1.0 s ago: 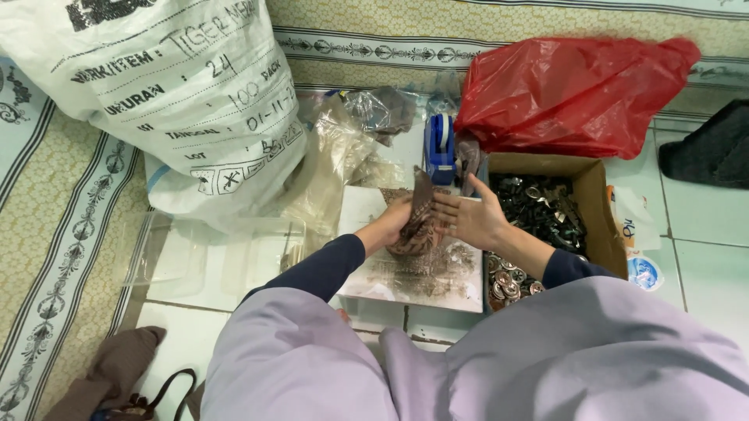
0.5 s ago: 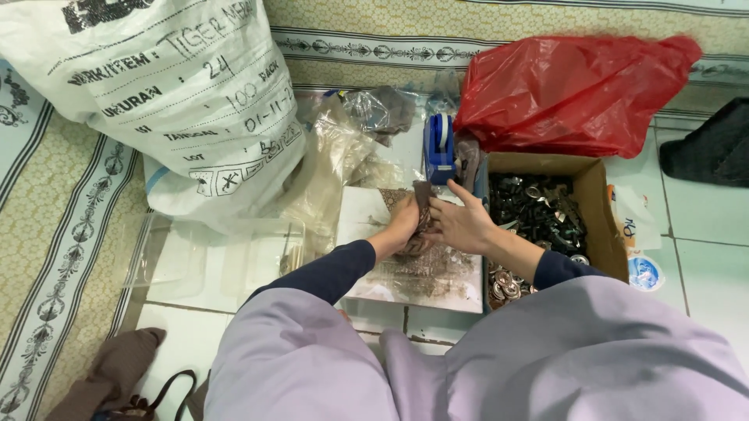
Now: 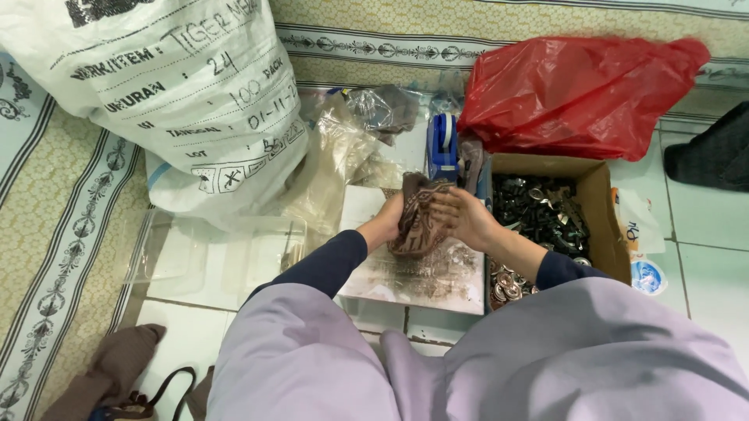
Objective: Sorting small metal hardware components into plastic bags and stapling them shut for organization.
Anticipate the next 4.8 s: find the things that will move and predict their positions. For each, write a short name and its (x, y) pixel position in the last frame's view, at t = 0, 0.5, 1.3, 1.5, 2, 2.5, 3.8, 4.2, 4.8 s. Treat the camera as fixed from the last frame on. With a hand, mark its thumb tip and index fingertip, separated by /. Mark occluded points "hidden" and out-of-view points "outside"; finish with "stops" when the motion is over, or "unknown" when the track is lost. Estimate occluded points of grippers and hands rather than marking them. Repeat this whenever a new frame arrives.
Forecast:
left hand: (426, 191)/(436, 208) (448, 214)/(449, 227) (448, 202)/(431, 230) (464, 207)/(448, 237) (445, 196)/(447, 192) (423, 182)/(430, 159) (426, 167)/(466, 197) (421, 164)/(454, 188) (445, 186)/(428, 207)
right hand: (448, 188)/(434, 196) (427, 222)/(431, 225) (440, 224)/(442, 188) (445, 231)/(438, 175) (466, 190)/(462, 193) (494, 159)/(491, 166) (463, 180)/(459, 191) (464, 170)/(448, 177) (450, 183)/(443, 194)

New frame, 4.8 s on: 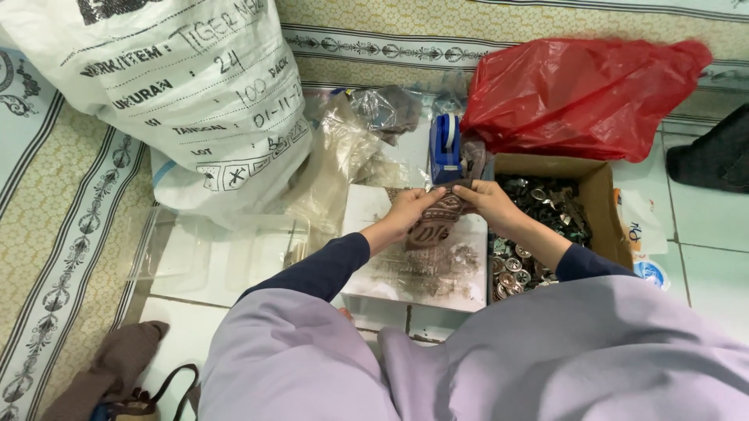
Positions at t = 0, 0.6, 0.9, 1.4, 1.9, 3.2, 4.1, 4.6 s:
left hand: (448, 189)/(430, 209) (425, 219)/(402, 200) (419, 224)/(416, 214) (402, 155)/(389, 140) (456, 181)/(455, 163) (489, 276)/(501, 263) (547, 258)/(534, 250) (525, 256)/(526, 250)
right hand: (453, 186)/(446, 197) (440, 237)/(451, 210) (429, 238)/(435, 222) (414, 168)/(417, 142) (459, 193)/(451, 187) (554, 306)/(550, 273) (542, 254)/(543, 252) (532, 261)/(536, 251)

